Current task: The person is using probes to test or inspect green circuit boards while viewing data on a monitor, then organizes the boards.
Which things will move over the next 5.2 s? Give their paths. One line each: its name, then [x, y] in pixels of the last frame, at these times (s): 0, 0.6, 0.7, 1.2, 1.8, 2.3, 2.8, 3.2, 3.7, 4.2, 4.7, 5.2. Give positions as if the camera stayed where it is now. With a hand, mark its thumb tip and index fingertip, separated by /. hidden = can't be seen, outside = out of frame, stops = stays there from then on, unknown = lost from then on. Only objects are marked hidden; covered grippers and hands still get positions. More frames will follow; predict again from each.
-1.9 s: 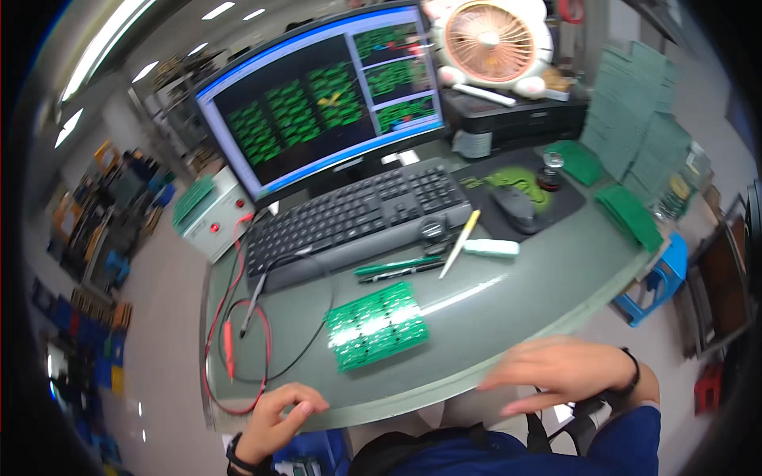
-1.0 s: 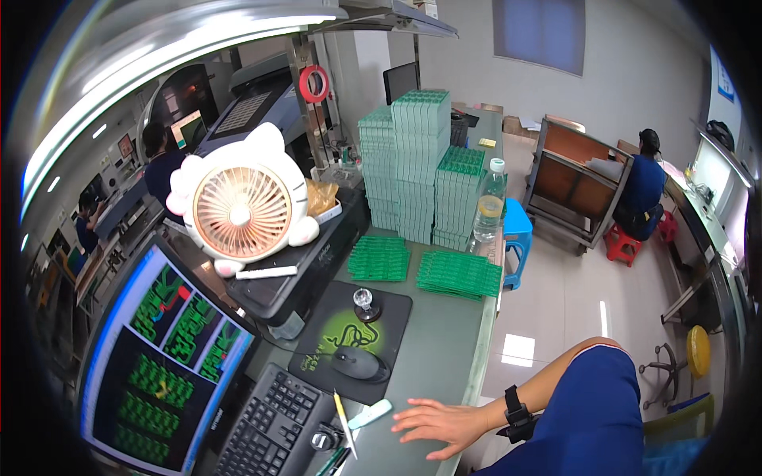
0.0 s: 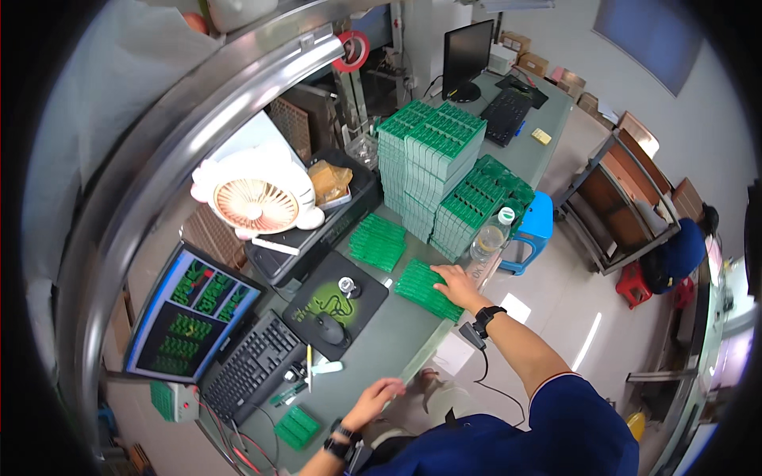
thick stack of green circuit boards: [429, 290] [426, 340] [421, 344] [323, 412] [299, 423] [310, 439] [317, 460] [292, 433] [295, 433] [295, 434] [293, 440] [294, 399]
left hand: [391, 388]/[398, 384] [436, 343]/[437, 343] [431, 345]/[433, 343] [333, 422]/[339, 413] [295, 438]/[291, 431] [313, 474]/[323, 468] outside/[319, 467] [304, 448]/[278, 436] [313, 444]/[269, 433] [311, 443]/[273, 432] [310, 444]/[283, 434] [294, 430]/[292, 409]
right hand: [438, 287]/[435, 267] [436, 332]/[426, 316] [431, 336]/[421, 319] [323, 409]/[310, 389] [301, 411]/[289, 391] [310, 429]/[305, 413] [313, 452]/[303, 433] [312, 432]/[290, 409] [311, 439]/[291, 401] [309, 442]/[292, 400] [312, 435]/[286, 427] [296, 402]/[299, 385]

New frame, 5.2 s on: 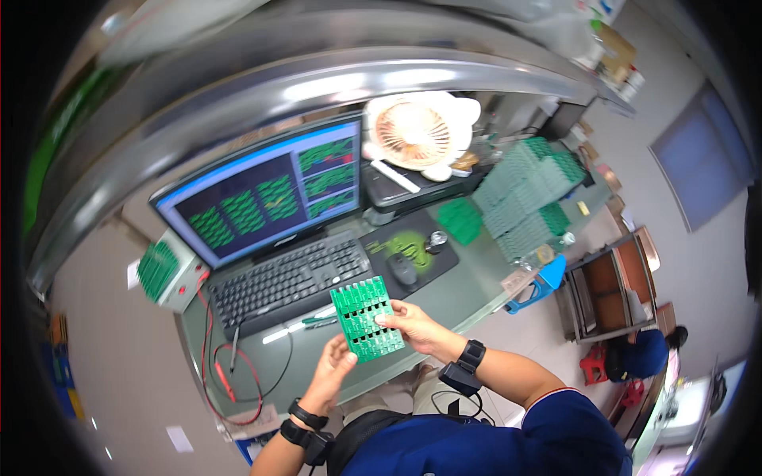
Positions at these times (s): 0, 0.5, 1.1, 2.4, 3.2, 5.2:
thick stack of green circuit boards: [367, 319] [525, 265] [576, 217] [564, 209] [551, 214] [558, 224]
left hand: [351, 354]/[343, 335] [489, 296]/[478, 279] [540, 219]/[537, 222] [528, 249]/[520, 240] [505, 231]/[502, 230] [499, 136]/[513, 146]
right hand: [378, 320]/[370, 308] [503, 274]/[488, 270] [574, 240]/[558, 240] [559, 232]/[560, 226] [540, 210]/[524, 214] [536, 130]/[518, 151]

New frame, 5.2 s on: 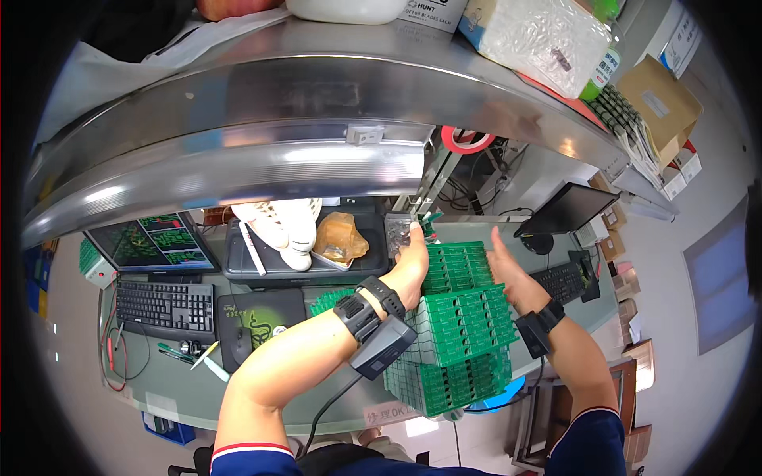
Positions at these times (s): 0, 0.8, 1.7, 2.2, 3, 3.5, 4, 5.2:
thin stack of green circuit boards: [332, 302] [346, 316] [341, 354] [339, 346] [334, 364] [341, 376] [331, 419] [479, 262]
left hand: [417, 226]/[448, 244] [355, 324]/[368, 309] [318, 371]/[307, 351] [330, 355]/[320, 335] [331, 373]/[324, 363] [334, 379]/[332, 366] [317, 425]/[318, 412] [407, 246]/[402, 232]
right hand: [497, 227]/[460, 252] [557, 407]/[530, 401] [347, 382]/[364, 363] [347, 362]/[367, 345] [348, 373]/[349, 364] [348, 382]/[350, 360] [349, 430]/[344, 410] [489, 264]/[490, 264]

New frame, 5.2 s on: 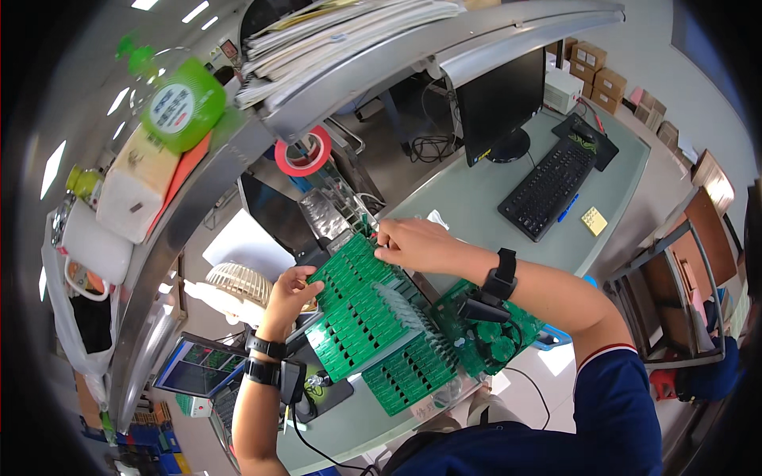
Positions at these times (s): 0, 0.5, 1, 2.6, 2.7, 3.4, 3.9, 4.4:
thin stack of green circuit boards: [350, 271] [351, 273] [351, 271] [343, 281] [342, 282] [365, 264] [351, 274] [346, 277]
left hand: [318, 283]/[316, 271] [297, 271]/[320, 273] [294, 273]/[318, 278] [286, 294]/[318, 291] [288, 293]/[320, 290] unknown
right hand: [384, 254]/[393, 249] [396, 287]/[401, 269] [395, 289]/[401, 274] [366, 228]/[378, 243] [366, 228]/[378, 243] [401, 291]/[406, 282] [411, 272]/[411, 269] [408, 296]/[409, 285]

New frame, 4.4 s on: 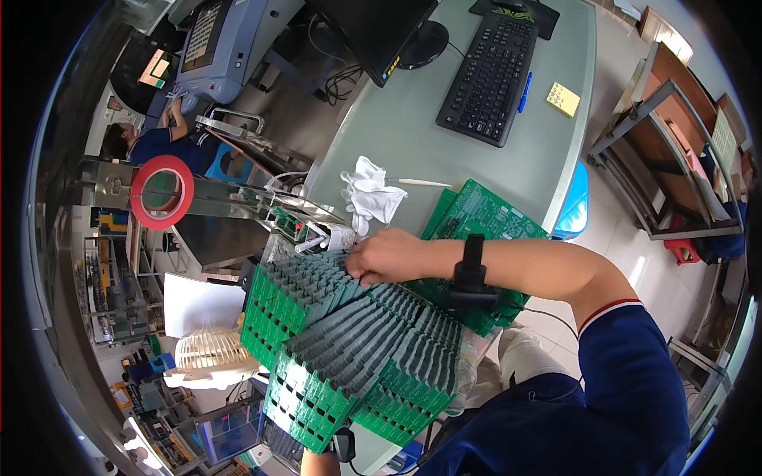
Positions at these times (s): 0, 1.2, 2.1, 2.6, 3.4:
left hand: [321, 358]/[331, 345] [340, 331]/[334, 318] [282, 289]/[324, 259] [285, 319]/[308, 297] [444, 459]/[451, 436]
right hand: [367, 284]/[363, 271] [415, 252]/[424, 250] [336, 242]/[355, 242] [377, 180]/[382, 204] outside

